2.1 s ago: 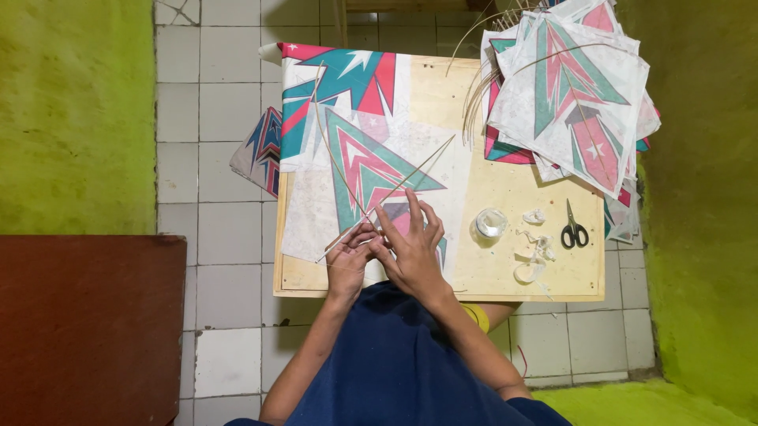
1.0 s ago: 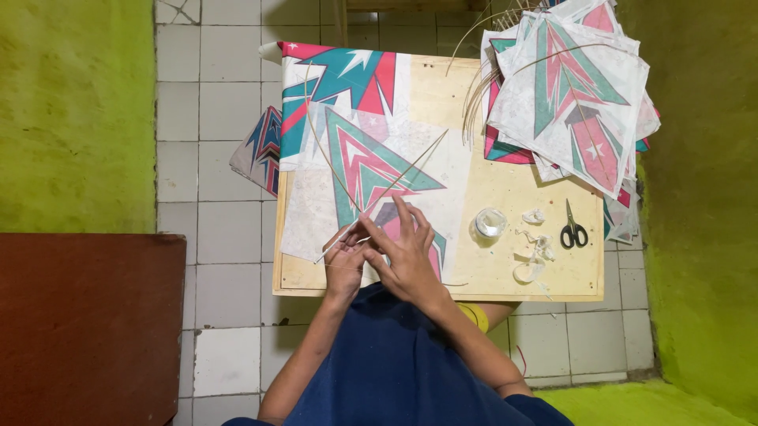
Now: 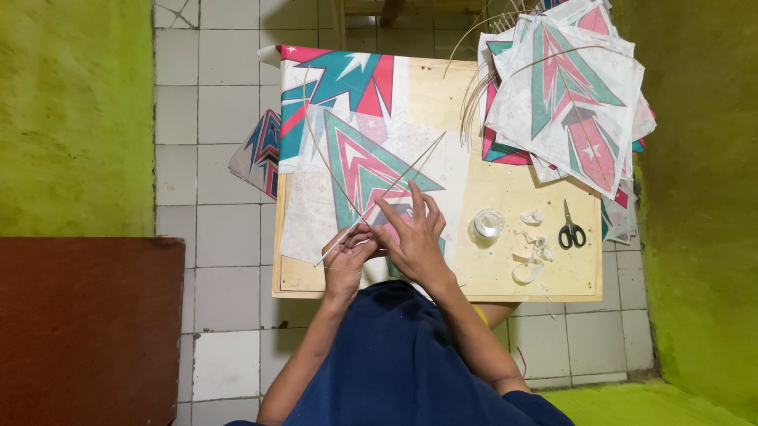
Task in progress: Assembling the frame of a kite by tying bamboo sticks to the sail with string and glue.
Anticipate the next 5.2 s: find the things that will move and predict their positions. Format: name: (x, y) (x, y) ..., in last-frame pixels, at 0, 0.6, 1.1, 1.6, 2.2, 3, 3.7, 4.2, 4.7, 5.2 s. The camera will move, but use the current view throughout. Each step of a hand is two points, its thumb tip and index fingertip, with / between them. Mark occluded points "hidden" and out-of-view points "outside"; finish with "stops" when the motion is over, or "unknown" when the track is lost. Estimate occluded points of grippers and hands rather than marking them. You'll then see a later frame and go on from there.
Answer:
right hand: (374, 230)/(375, 201) (376, 226)/(377, 199) (374, 226)/(381, 204) (372, 227)/(372, 202) (357, 257)/(360, 216) (364, 250)/(362, 225) (355, 281)/(349, 241) (354, 297)/(345, 239) (340, 290)/(342, 236) (338, 295)/(328, 246)

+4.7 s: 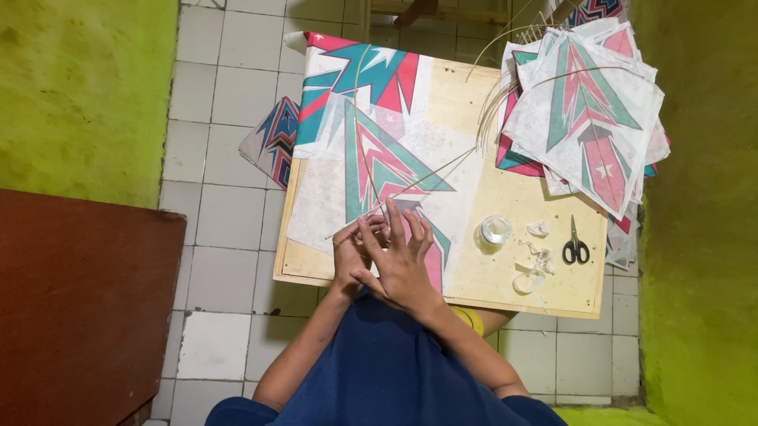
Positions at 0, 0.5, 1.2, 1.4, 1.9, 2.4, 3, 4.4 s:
bamboo kite frame with string: (384, 205) (381, 206) (381, 205) (381, 205) (388, 193) (385, 197) (388, 190) (385, 202)
left hand: (387, 232)/(381, 214) (377, 226)/(380, 219) (387, 231)/(379, 216) (386, 231)/(378, 216) (384, 230)/(377, 216) (383, 220)/(379, 213) (382, 215)/(378, 210) (382, 222)/(378, 218)
right hand: (347, 274)/(355, 221) (346, 277)/(340, 228) (397, 215)/(403, 189) (390, 218)/(399, 191) (393, 212)/(394, 190) (472, 223)/(487, 209) (489, 235)/(495, 234) (488, 233)/(494, 235)

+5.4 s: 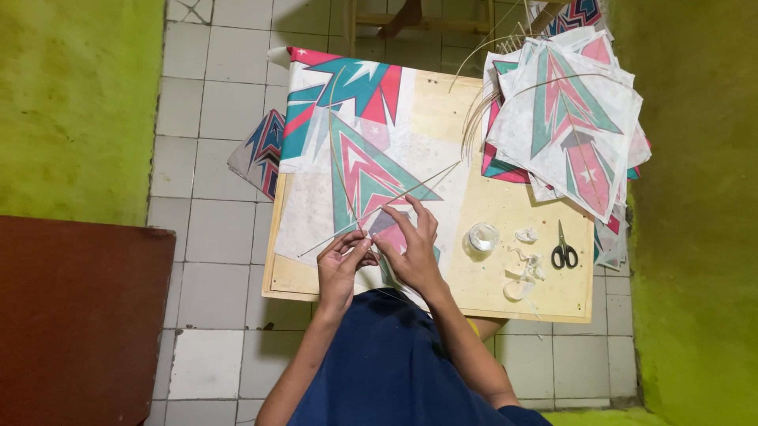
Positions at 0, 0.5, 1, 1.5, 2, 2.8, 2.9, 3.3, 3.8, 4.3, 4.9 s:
right hand: (372, 239)/(382, 206) (380, 228)/(387, 203) (381, 226)/(389, 201) (414, 214)/(388, 213) (428, 206)/(387, 213) (379, 228)/(388, 195) (374, 228)/(384, 195) (379, 233)/(393, 202) (377, 234)/(378, 198) (403, 239)/(389, 197) (390, 249)/(359, 216)

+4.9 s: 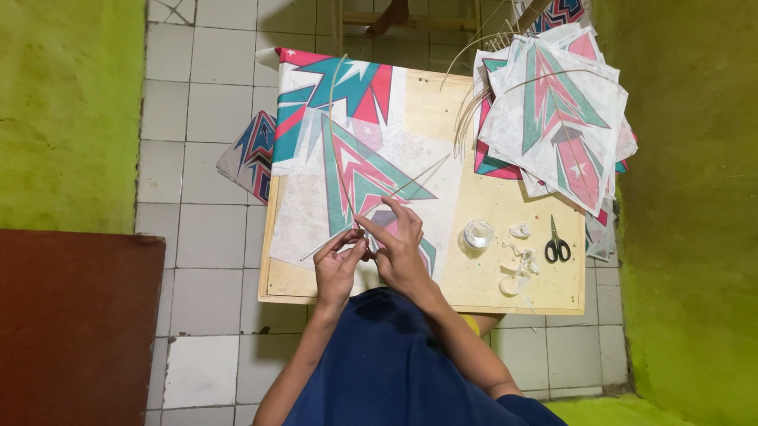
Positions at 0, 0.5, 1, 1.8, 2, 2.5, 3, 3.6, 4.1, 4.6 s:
right hand: (388, 250)/(356, 218) (388, 239)/(375, 201) (388, 247)/(357, 212) (374, 255)/(357, 213) (381, 255)/(355, 217) (393, 245)/(373, 203) (383, 251)/(356, 210) (377, 249)/(364, 205) (367, 251)/(346, 220) (389, 247)/(358, 212)

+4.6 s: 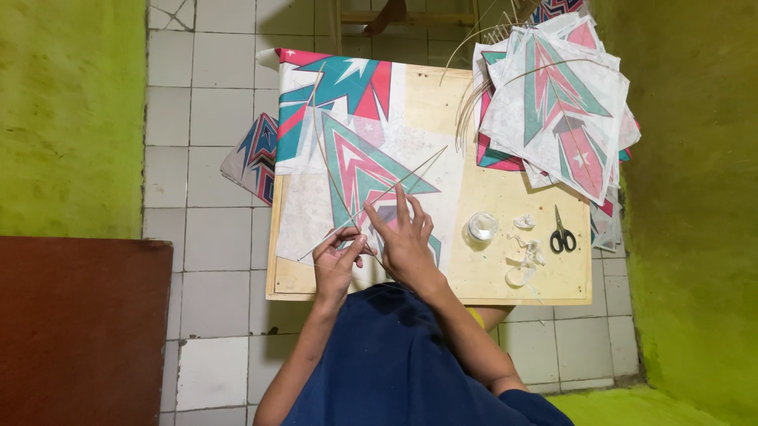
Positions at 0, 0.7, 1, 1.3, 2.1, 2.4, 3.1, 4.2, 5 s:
bamboo kite frame with string: (359, 214) (356, 214) (357, 215) (359, 218) (367, 217) (379, 221) (395, 224) (364, 224) (368, 222)
left hand: (364, 237)/(359, 229) (361, 235)/(354, 228) (361, 238)/(355, 231) (362, 242)/(356, 234) (371, 241)/(365, 235) (384, 244)/(377, 237) (403, 247)/(394, 243) (371, 248)/(362, 243) (372, 249)/(364, 243)
right hand: (393, 240)/(362, 206) (389, 234)/(374, 202) (413, 231)/(393, 187) (402, 243)/(384, 200) (407, 249)/(393, 206) (418, 240)/(419, 194) (432, 248)/(418, 204) (478, 238)/(486, 226) (475, 234)/(483, 229)

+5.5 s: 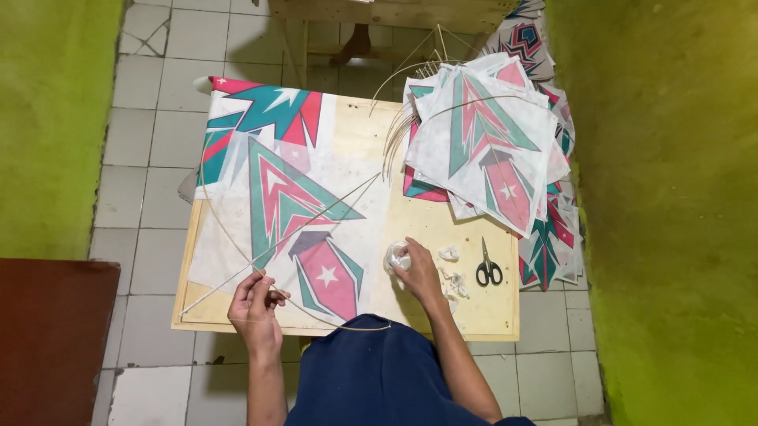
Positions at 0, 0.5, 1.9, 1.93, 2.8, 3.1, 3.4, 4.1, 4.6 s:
bamboo kite frame with string: (267, 252) (266, 264) (276, 271) (277, 272) (278, 274) stops
left hand: (269, 279)/(264, 274) (270, 292)/(264, 284) (282, 297)/(276, 288) (283, 297)/(277, 288) (284, 298)/(279, 290) stops
right hand: (394, 267)/(402, 258) (395, 257)/(402, 234) (324, 268)/(314, 233) (324, 268)/(313, 233) (328, 280)/(323, 237) (330, 272)/(331, 226) (329, 272)/(325, 231) (337, 273)/(334, 231) (318, 300)/(306, 254)

